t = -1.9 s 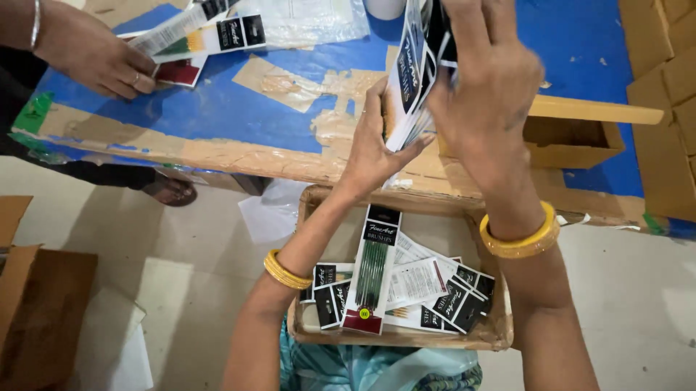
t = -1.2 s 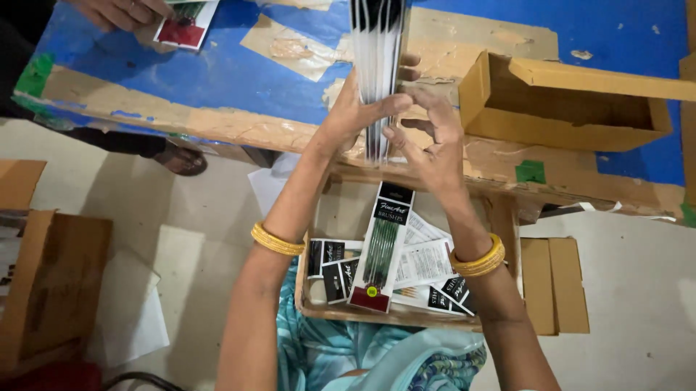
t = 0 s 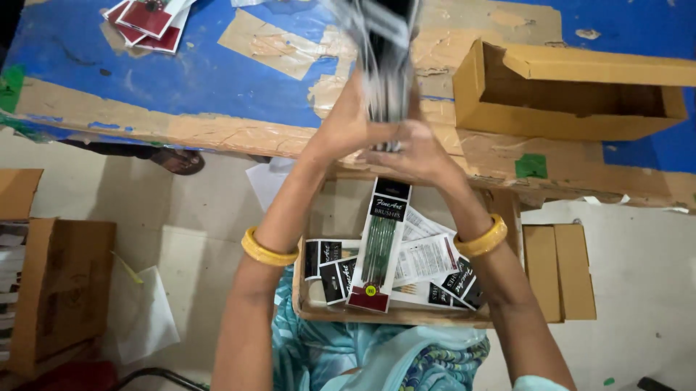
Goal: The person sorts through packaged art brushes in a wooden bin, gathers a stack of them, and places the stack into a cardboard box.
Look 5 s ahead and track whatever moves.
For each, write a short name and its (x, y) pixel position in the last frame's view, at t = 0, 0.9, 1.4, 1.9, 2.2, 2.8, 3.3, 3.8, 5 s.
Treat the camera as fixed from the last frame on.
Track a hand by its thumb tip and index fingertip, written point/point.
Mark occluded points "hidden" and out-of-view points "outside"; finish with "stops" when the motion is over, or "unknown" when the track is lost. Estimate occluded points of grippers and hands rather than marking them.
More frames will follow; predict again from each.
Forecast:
stack of brush packs: (383, 65) (375, 81) (363, 71) (385, 82) (394, 77) (400, 80) (400, 82) (408, 72) (414, 85)
left hand: (411, 131)/(406, 63) (377, 94)/(389, 52) (361, 64)/(395, 23) (390, 72)/(386, 49) (406, 79)/(395, 51) (354, 55)/(384, 39) (395, 82)/(397, 57) (368, 66)/(395, 42) (347, 60)/(393, 47)
right hand: (364, 159)/(397, 93) (404, 108)/(418, 69) (377, 134)/(375, 104) (434, 102)/(427, 71) (421, 105)/(428, 72) (431, 108)/(420, 78) (432, 104)/(422, 76) (380, 127)/(403, 88) (413, 113)/(415, 88)

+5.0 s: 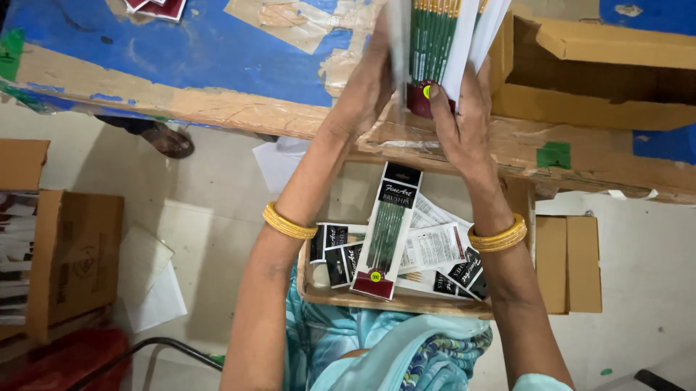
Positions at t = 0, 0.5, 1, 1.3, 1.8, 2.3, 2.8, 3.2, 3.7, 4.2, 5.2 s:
stack of brush packs: (440, 52) (415, 115) (425, 113) (473, 72) outside outside outside (450, 0) (573, 48) (508, 39) (481, 48)
green brush pack: (387, 231) (387, 231) (402, 213) (388, 96) outside hidden hidden hidden hidden hidden hidden
small yellow cardboard box: (598, 76) (598, 76) (598, 76) (598, 76) (598, 76) (598, 76) (598, 76) (598, 76) (598, 76) (626, 70) (522, 54)
left hand: (368, 21)/(420, 9) (402, 170)/(399, 151) (391, 221)/(385, 210) (374, 113)/(377, 96) (436, 4)/outside (457, 24)/outside (393, 8)/outside (461, 48)/outside (460, 37)/(455, 9) (469, 28)/outside (399, 36)/(389, 34)
right hand: (438, 84)/(442, 55) (442, 104)/(451, 118) (456, 104)/(455, 113) (446, 89)/(510, 52) (456, 60)/(510, 9) (429, 71)/(483, 16) (442, 57)/outside (419, 81)/(431, 33) (502, 123)/(537, 79) (585, 134)/(576, 86) (463, 74)/(447, 42)

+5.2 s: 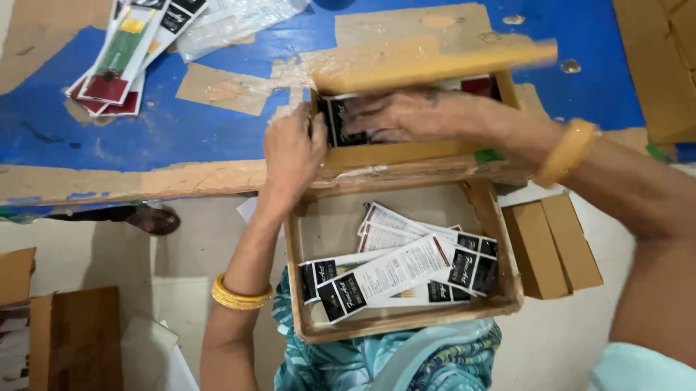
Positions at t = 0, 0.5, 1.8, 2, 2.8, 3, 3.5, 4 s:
stack of brush packs: (391, 111) (402, 141) hidden hidden hidden hidden hidden hidden
small yellow cardboard box: (419, 114) (420, 125) (388, 125) (391, 123) (393, 120) (391, 120) (391, 125) (378, 128)
left hand: (321, 118)/(313, 117) (345, 150)/(339, 129) (322, 150)/(320, 141) (326, 154)/(321, 144) (334, 149)/(318, 143) (332, 147)/(317, 140) (321, 161)/(323, 143) (331, 160)/(308, 115)
right hand: (382, 134)/(364, 111) (445, 123)/(430, 80) (437, 145)/(415, 104) (437, 144)/(416, 105) (435, 142)/(415, 102) (433, 142)/(413, 103) (452, 151)/(430, 107) (441, 141)/(430, 81)

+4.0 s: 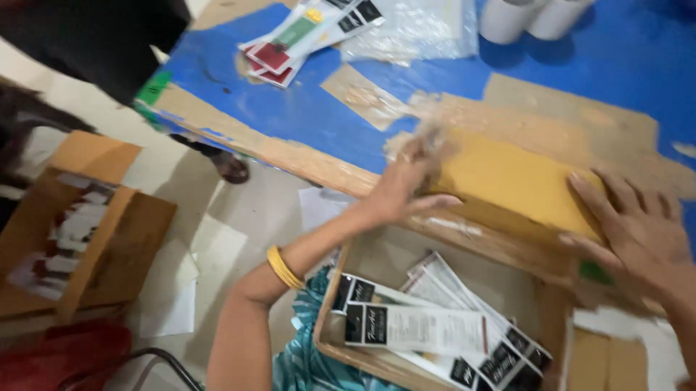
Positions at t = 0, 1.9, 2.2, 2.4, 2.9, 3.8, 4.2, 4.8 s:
small yellow cardboard box: (592, 364) (592, 364) (562, 370) (557, 361) (639, 386) (511, 148) (506, 153) hidden
left hand: (448, 200)/(451, 154) (588, 319)/(627, 283) (586, 313)/(614, 278) (596, 303)/(625, 267) outside/(667, 345) (410, 164)/(440, 148) (457, 167)/(456, 163) (443, 274)/(448, 259)
right hand: (563, 232)/(578, 173) outside outside outside outside (529, 221)/(542, 197) (513, 211)/(525, 186) (509, 257)/(532, 234)

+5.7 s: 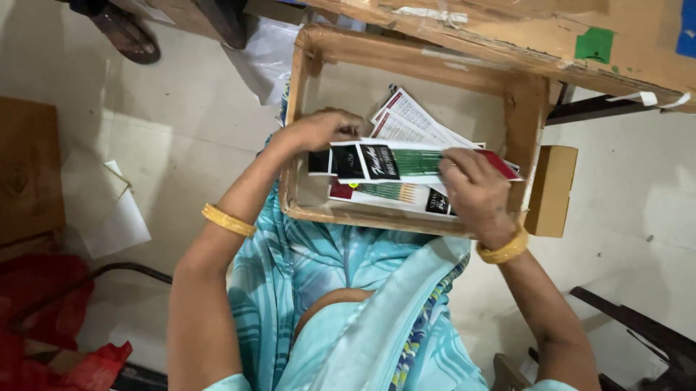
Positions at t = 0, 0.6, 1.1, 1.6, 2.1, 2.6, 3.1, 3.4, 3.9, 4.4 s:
stack of brush packs: (413, 163) (425, 186) (597, 158) (563, 154) (535, 165) (531, 173) (531, 166) (483, 156) (330, 77) (301, 76)
green brush pack: (389, 195) (389, 195) (389, 195) (389, 195) (389, 195) (389, 195) (389, 195) (389, 195) (389, 195) (447, 170)
left hand: (356, 143)/(353, 135) (372, 171)/(381, 155) (426, 170)/(452, 135) (439, 138)/(448, 116) (451, 139)/(460, 106) (413, 93)/(433, 69) (414, 85)/(422, 69) (462, 134)/(462, 124) (366, 136)/(359, 107) (312, 106)/(298, 91)
right hand: (438, 181)/(434, 165) (438, 197)/(442, 173) (563, 195)/(581, 183) (530, 175)/(543, 165) (512, 173)/(526, 157) (532, 173)/(539, 164) (536, 166)/(527, 149) (484, 161)/(479, 140) (438, 153)/(444, 119) (460, 180)/(458, 160)

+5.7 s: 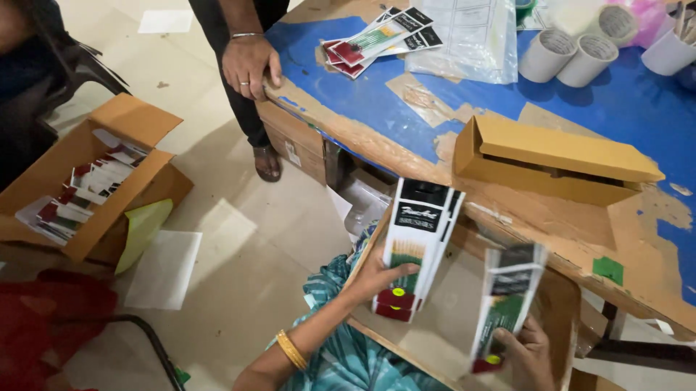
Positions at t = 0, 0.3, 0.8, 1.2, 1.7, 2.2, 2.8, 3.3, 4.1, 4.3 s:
stack of brush packs: (415, 250) (452, 286) (514, 285) (575, 284) (671, 282) (622, 197) (550, 162) (562, 150) (499, 144) (497, 151)
green brush pack: (506, 307) (448, 307) hidden hidden hidden hidden hidden hidden hidden hidden
left hand: (417, 272)/(418, 250) (435, 287)/(446, 278) (471, 314)/(474, 248) (504, 343)/(525, 320) (479, 166)/(474, 126) (531, 159)/(515, 112) (553, 232)/(550, 155) (540, 218)/(544, 131) (509, 170)/(524, 142) (508, 176)/(524, 147)
right hand: (489, 334)/(488, 317) (437, 320)/(456, 302) unknown

